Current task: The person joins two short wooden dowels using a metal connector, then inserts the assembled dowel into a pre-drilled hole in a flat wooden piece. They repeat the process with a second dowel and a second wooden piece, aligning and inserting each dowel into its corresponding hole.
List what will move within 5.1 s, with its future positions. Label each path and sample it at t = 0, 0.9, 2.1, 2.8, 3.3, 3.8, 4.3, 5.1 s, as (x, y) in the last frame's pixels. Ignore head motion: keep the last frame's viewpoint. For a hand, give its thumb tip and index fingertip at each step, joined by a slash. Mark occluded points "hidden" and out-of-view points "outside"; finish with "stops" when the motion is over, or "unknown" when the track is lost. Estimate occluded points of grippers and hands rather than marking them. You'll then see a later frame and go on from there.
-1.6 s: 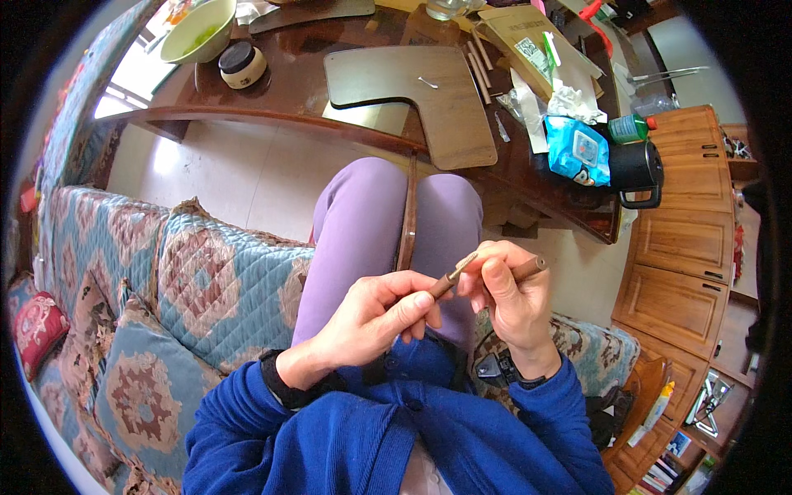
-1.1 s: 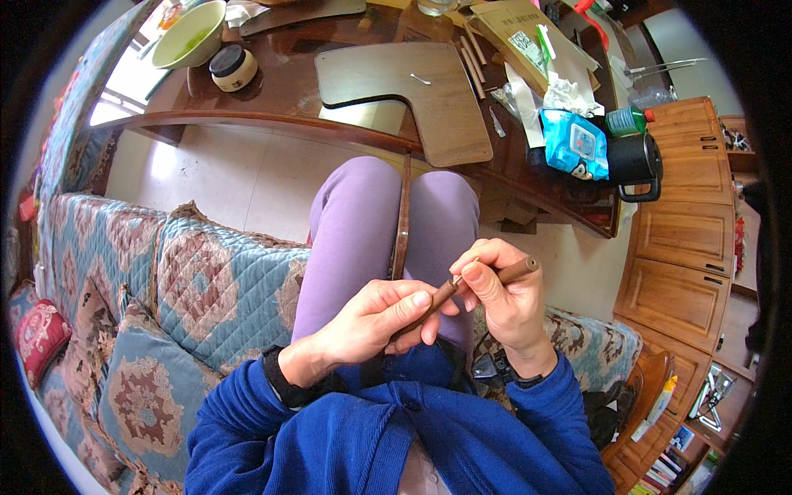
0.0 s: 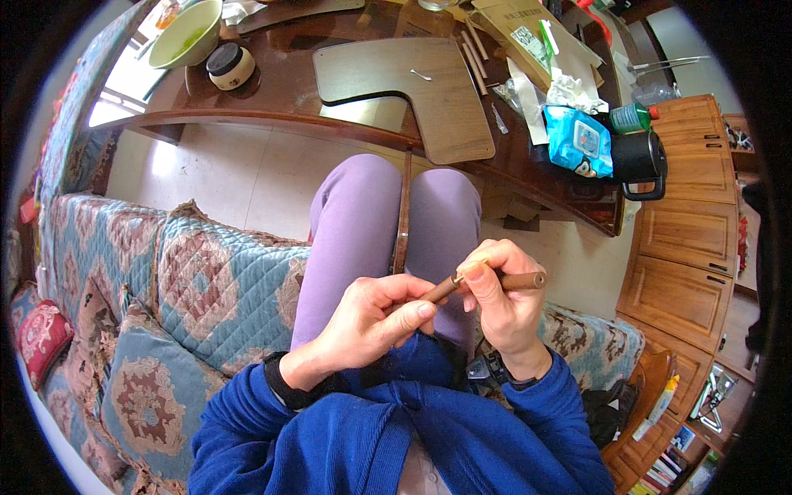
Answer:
brown wooden dowel: (423, 302) (320, 251) (362, 238) (358, 239) (366, 240) stops
brown wooden dowel: (511, 282) (475, 257) stops
thin metal connector screw: (460, 277) (365, 245) (412, 243) (408, 242) (411, 244) stops
left hand: (430, 304)/(436, 302) (327, 262)/(333, 235) (357, 248)/(377, 226) (359, 249)/(372, 228) (362, 249)/(375, 228) stops
right hand: (467, 264)/(463, 271) (469, 260)/(465, 249) (469, 266)/(480, 252) (472, 262)/(476, 243) (473, 263)/(476, 243) (474, 269)/(477, 243) (476, 263)/(479, 235) (470, 266)/(479, 241)

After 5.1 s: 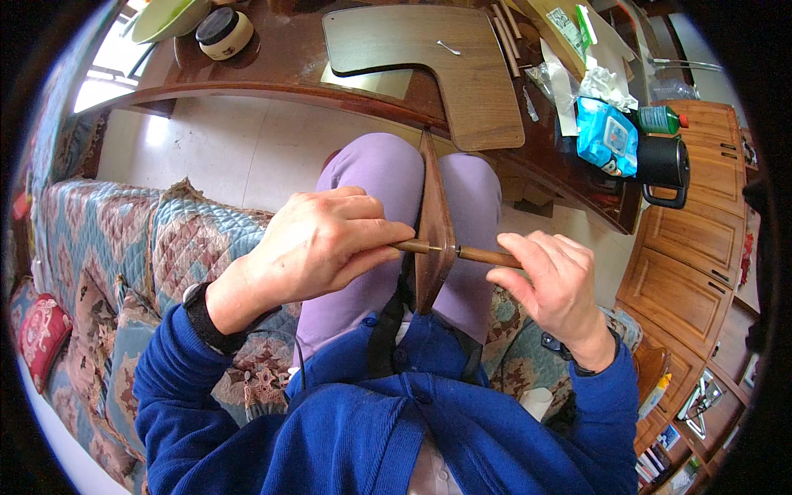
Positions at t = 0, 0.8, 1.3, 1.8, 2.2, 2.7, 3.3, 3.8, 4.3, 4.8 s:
brown wooden dowel: (502, 259) (509, 257) (507, 256) (545, 236) (525, 260) (525, 258) (535, 252) (514, 249) (516, 257) (520, 258)
right hand: (497, 272)/(511, 248) (518, 263)/(525, 253) (509, 268)/(514, 253) (543, 235)/(554, 239) (512, 267)/(524, 255) (511, 260)/(525, 256) (559, 245)/(544, 240) (532, 242)/(524, 242) (530, 260)/(529, 250) (536, 258)/(519, 242)

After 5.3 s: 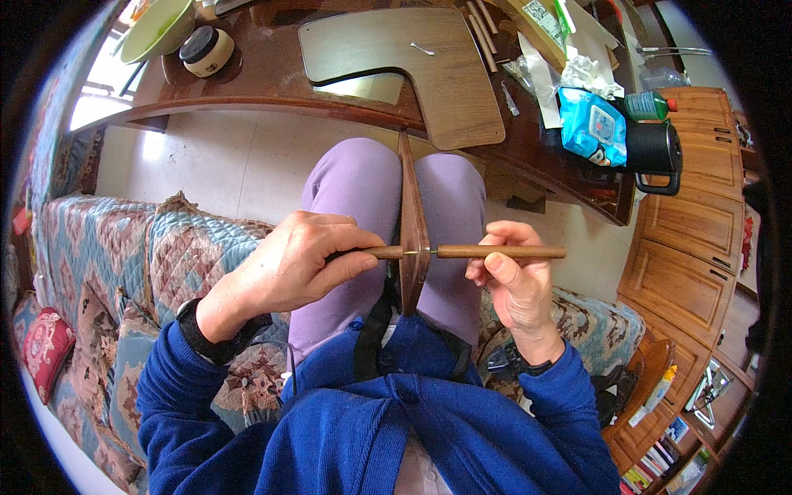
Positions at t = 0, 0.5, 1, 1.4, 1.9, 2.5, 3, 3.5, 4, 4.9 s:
brown wooden dowel: (501, 251) (502, 253) (504, 251) (504, 251) (506, 254) (497, 268) (492, 266) (489, 275) (436, 342) hidden
right hand: (493, 249)/(491, 240) (475, 262)/(476, 237) (478, 263)/(478, 234) (472, 260)/(473, 244) (464, 260)/(460, 242) (448, 241)/(452, 281) (446, 238)/(440, 285) (425, 270)/(444, 276) (439, 281)/(413, 307) (455, 339)/(444, 332)

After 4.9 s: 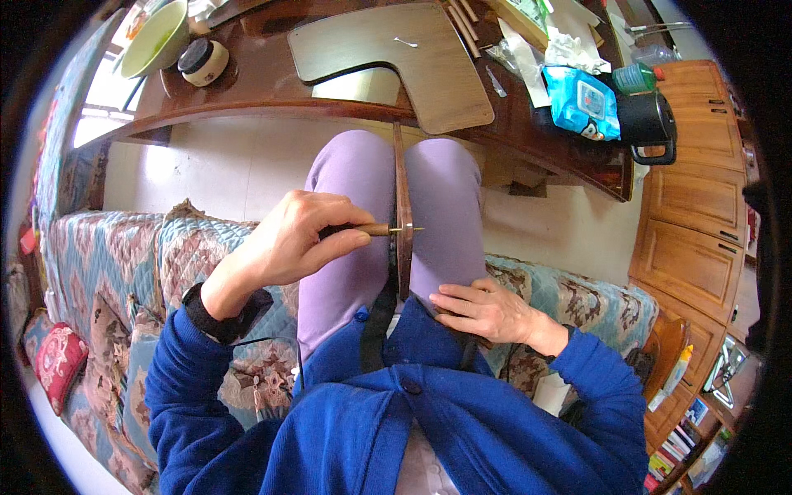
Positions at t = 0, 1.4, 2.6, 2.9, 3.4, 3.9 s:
brown wooden dowel: (354, 230) (363, 230) (368, 232) (368, 240) stops
left hand: (364, 238)/(367, 227) (372, 241)/(374, 226) (365, 247)/(370, 223) (373, 244)/(368, 248) (383, 249)/(375, 244) (381, 245)/(377, 254)
right hand: (463, 323)/(451, 317) (481, 240)/(482, 211) (466, 243)/(464, 238) (471, 241)/(472, 224) (479, 242)/(470, 221) (468, 242)/(465, 222)

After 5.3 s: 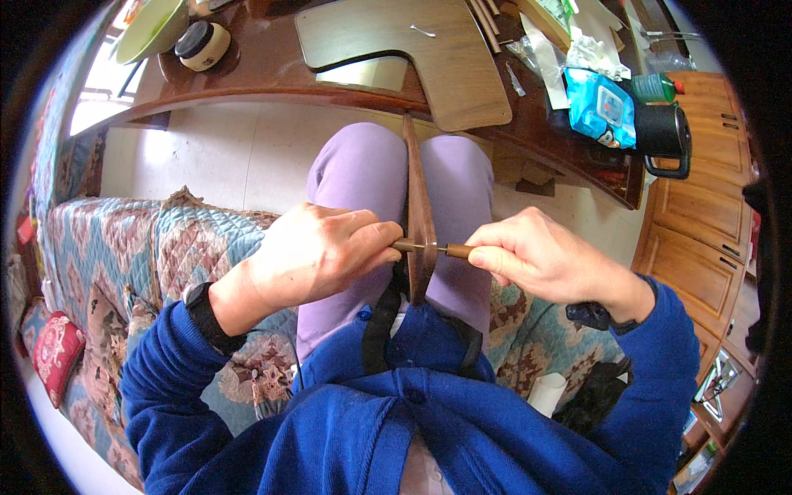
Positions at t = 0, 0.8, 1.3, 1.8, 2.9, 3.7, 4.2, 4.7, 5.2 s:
brown wooden dowel: (384, 243) (371, 244) (381, 251) (382, 251) (388, 249) (376, 246) (373, 257) (383, 250) (384, 261)
thin metal connector screw: (428, 247) (425, 247) (427, 247) (428, 247) (432, 252) (426, 250) (419, 252) (431, 260) (433, 263)
left hand: (384, 258)/(388, 234) (383, 257)/(379, 239) (388, 251)/(378, 260) (390, 248)/(377, 262) (385, 268)/(387, 239) (380, 265)/(344, 249) (377, 256)/(346, 289) (387, 267)/(355, 249) (387, 277)/(357, 264)
right hand: (474, 261)/(476, 261) (483, 266)/(480, 256) (489, 261)/(487, 233) (487, 262)/(492, 245) (470, 263)/(479, 277) (475, 268)/(478, 261) (483, 257)/(478, 231) (470, 272)/(475, 286) (473, 275)/(480, 259)

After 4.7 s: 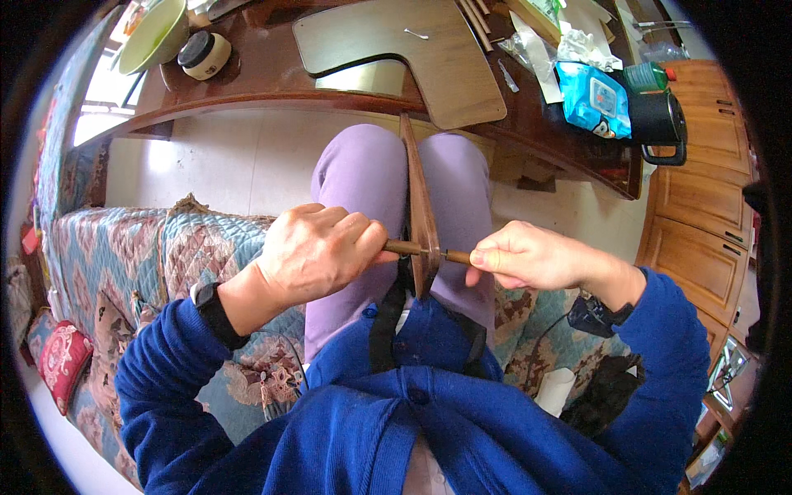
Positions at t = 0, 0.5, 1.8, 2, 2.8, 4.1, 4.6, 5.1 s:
brown wooden dowel: (386, 245) (387, 256) (381, 274) (386, 273) (385, 274) (392, 280) (395, 262) (377, 259)
brown wooden dowel: (480, 260) (482, 255) (473, 260) (476, 269) (473, 278) (478, 262) (477, 275) (491, 253)
thin metal connector screw: (433, 252) (436, 257) (424, 267) (429, 271) (430, 276) (438, 270) (437, 269) (435, 255)
left hand: (390, 261)/(359, 245) (391, 271)/(362, 261) (391, 276)/(360, 302) (396, 283)/(366, 283) (392, 288)/(363, 279) (401, 264)/(382, 308) (399, 277)/(368, 266) (385, 276)/(360, 270)
right hand: (472, 263)/(478, 278) (475, 267)/(482, 251) (477, 270)/(472, 244) (463, 281)/(482, 269) (455, 289)/(469, 285) (473, 273)/(474, 251) (463, 279)/(471, 282) (492, 269)/(494, 240)

